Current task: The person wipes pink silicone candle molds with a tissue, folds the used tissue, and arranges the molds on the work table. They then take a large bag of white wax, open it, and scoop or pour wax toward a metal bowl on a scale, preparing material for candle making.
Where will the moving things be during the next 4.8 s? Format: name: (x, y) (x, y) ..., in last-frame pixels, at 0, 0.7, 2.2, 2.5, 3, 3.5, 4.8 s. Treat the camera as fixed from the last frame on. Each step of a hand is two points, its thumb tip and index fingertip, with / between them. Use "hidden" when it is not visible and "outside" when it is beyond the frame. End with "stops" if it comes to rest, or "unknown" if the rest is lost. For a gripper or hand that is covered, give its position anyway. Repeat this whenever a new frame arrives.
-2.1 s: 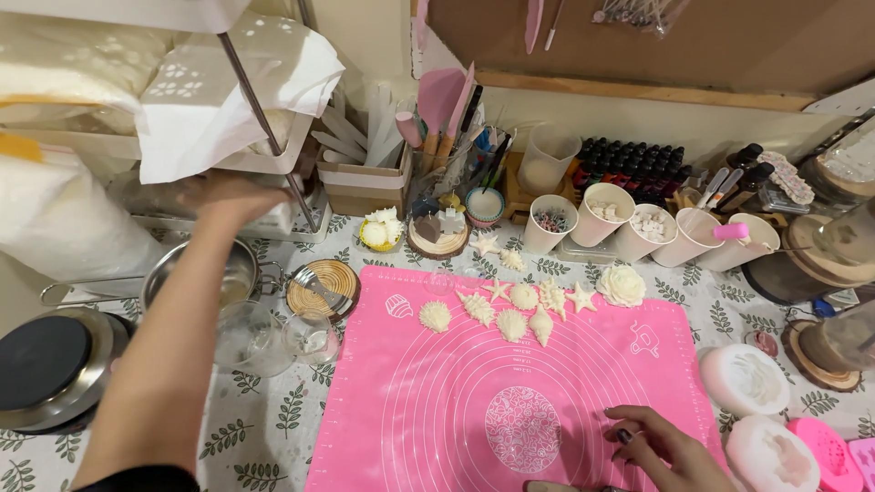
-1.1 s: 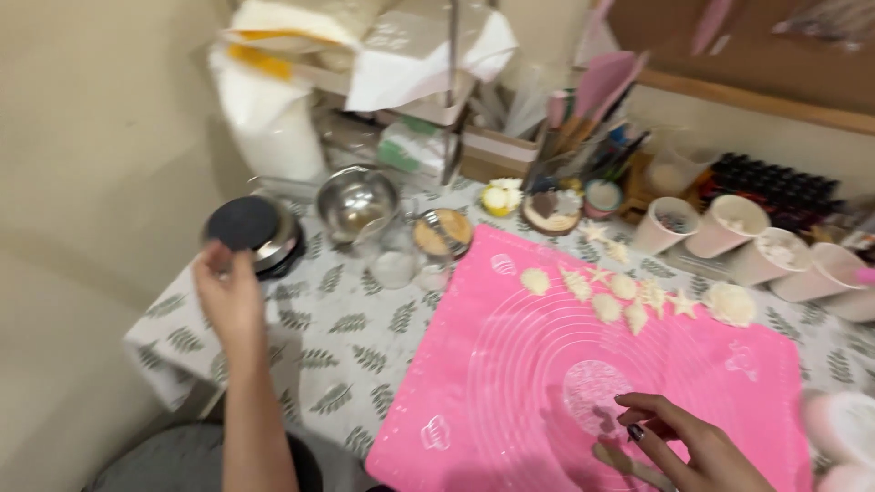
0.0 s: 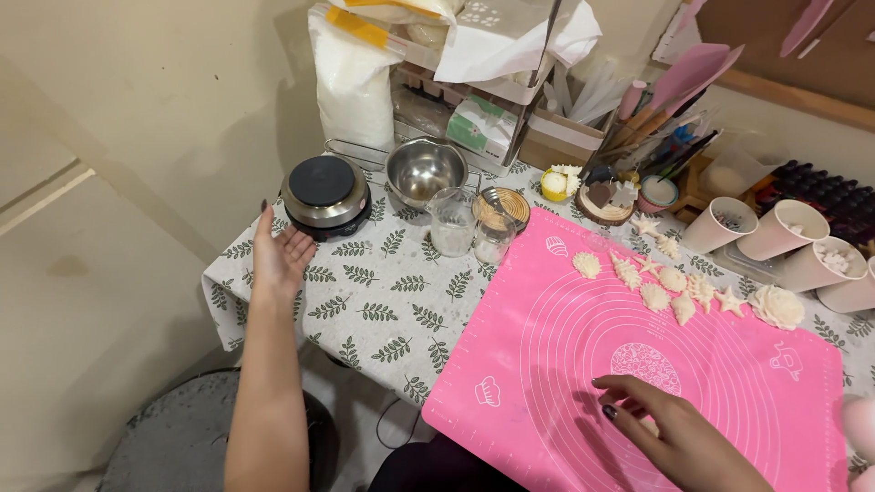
small round electric hot plate: (325, 194) (326, 217) (299, 337) (350, 311) (261, 311) (203, 187) (388, 266)
left hand: (265, 207)/(298, 225) (270, 231)/(300, 233) (269, 398)/(292, 394) (312, 359)/(296, 332) (247, 363)/(225, 345) (155, 231)/(157, 211) (378, 313)/(324, 252)
right hand: (608, 413)/(597, 383) (383, 229)/(368, 232) (364, 309)/(350, 303) (412, 303)/(395, 298) (313, 287)/(309, 284) (260, 207)/(262, 197) (435, 300)/(436, 271)

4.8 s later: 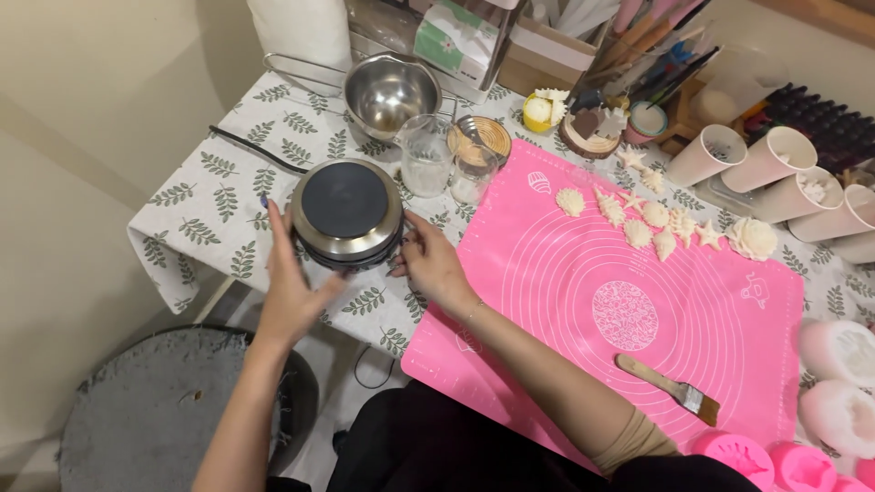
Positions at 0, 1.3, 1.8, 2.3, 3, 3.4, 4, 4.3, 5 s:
steel melting bowl with wire handle: (392, 97) (392, 97) (392, 97) (392, 97) (392, 97) (392, 97) (392, 97) (392, 97) (306, 88)
left hand: (339, 263)/(267, 197) (348, 275)/(255, 208) (348, 277)/(277, 206) (348, 279)/(277, 207) (348, 278)/(279, 207) (347, 280)/(278, 208) (244, 186)/(179, 116) (306, 82)/(315, 30) (264, 157)/(246, 151)
right hand: (403, 244)/(402, 213) (383, 267)/(399, 208) (377, 273)/(398, 207) (385, 268)/(397, 208) (385, 269)/(401, 206) (387, 270)/(401, 208) (472, 255)/(465, 223) (557, 316)/(550, 280) (645, 356)/(644, 328)

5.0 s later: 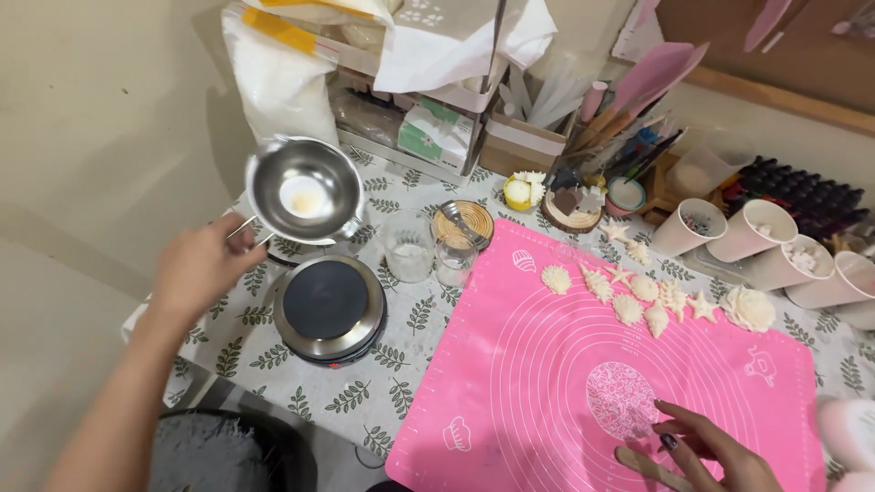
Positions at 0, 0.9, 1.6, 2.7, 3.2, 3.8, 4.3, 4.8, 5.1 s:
steel melting bowl with wire handle: (304, 190) (338, 265) (314, 273) (322, 276) stops
left hand: (264, 252)/(248, 247) (305, 364)/(280, 363) (305, 371)/(234, 325) (571, 377)/(578, 350) (529, 337)/(537, 323) (536, 352)/(505, 293) (498, 312)/(508, 302) (511, 323)/(506, 295) (508, 320)/(501, 296)
right hand: (667, 440)/(662, 406) (628, 448)/(624, 404) (639, 451)/(635, 407) (670, 452)/(672, 431) (606, 373)/(600, 381) (609, 378)/(612, 357) (566, 233)/(547, 254) (481, 206)/(478, 202) (467, 184)/(464, 173)

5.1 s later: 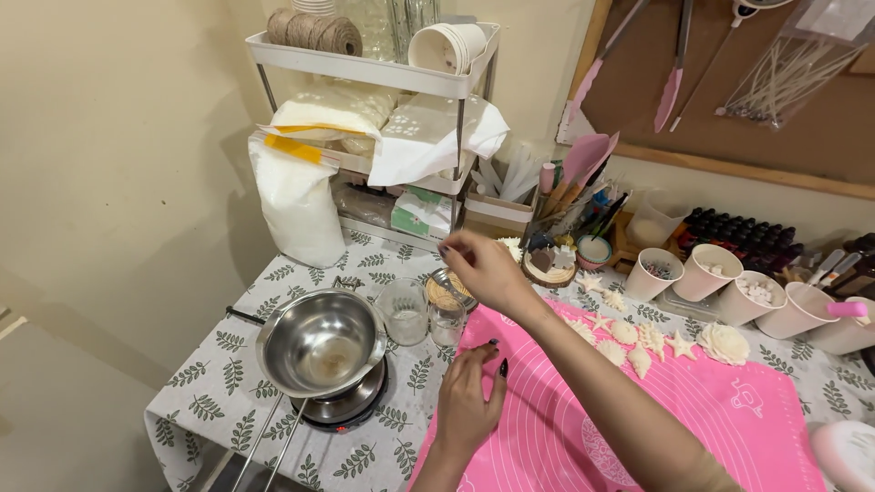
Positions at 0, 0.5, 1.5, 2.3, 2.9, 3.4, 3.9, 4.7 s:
bag of white wax with yellow zip strip: (332, 113) (324, 124) (328, 119) (319, 121) (543, 344) (553, 491) (524, 471) (582, 451)
left hand: (498, 374)/(489, 351) (506, 374)/(496, 346) (289, 153)/(325, 160) (275, 125)/(324, 97) (395, 352)/(374, 276) unknown
right hand: (445, 254)/(442, 246) (365, 144)/(358, 120) (363, 116)/(363, 112) (379, 129)/(365, 99) (761, 404)/(756, 371) outside/(664, 452) (603, 447)/(630, 400) (539, 453)/(531, 421)

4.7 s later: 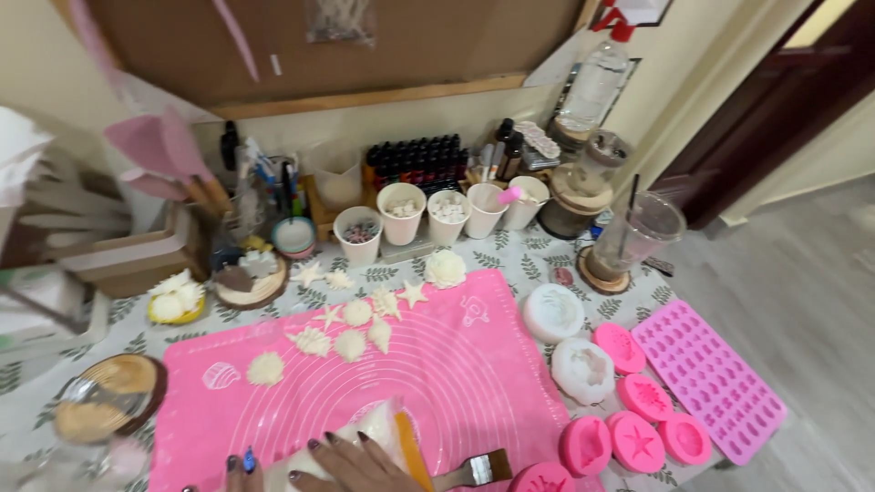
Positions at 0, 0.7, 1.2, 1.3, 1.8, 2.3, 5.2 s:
small white and pink decorative plaque: (537, 139) (534, 124) (516, 111) (497, 109) (439, 109) (407, 136) (499, 247)
right hand: outside/(307, 462) (541, 149)/(544, 128) (528, 131)/(529, 123) (507, 118)/(510, 112) (455, 109)/(448, 103) (434, 131)/(427, 125) (515, 234)/(510, 227)

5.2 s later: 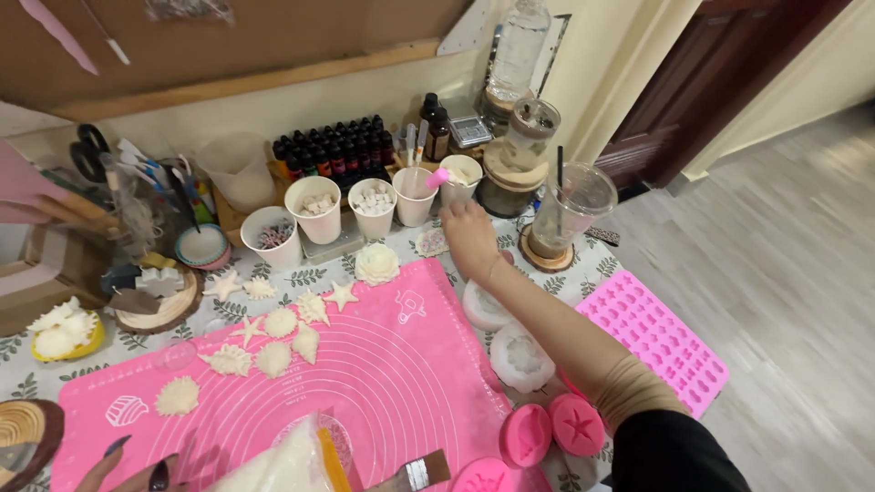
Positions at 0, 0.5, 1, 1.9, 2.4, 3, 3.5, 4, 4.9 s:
silver pocket digital scale: (469, 131) (479, 123) (457, 72) (265, 453) (269, 474) (304, 456) (313, 455) (299, 471) (286, 473)
right hand: (452, 226)/(446, 218) (463, 140)/(474, 108) (459, 107)/(474, 77) outside/(293, 422) (298, 449)/(255, 463) (311, 441)/(301, 404) (309, 439)/(306, 404) (296, 440)/(274, 418) (276, 466)/(265, 434)

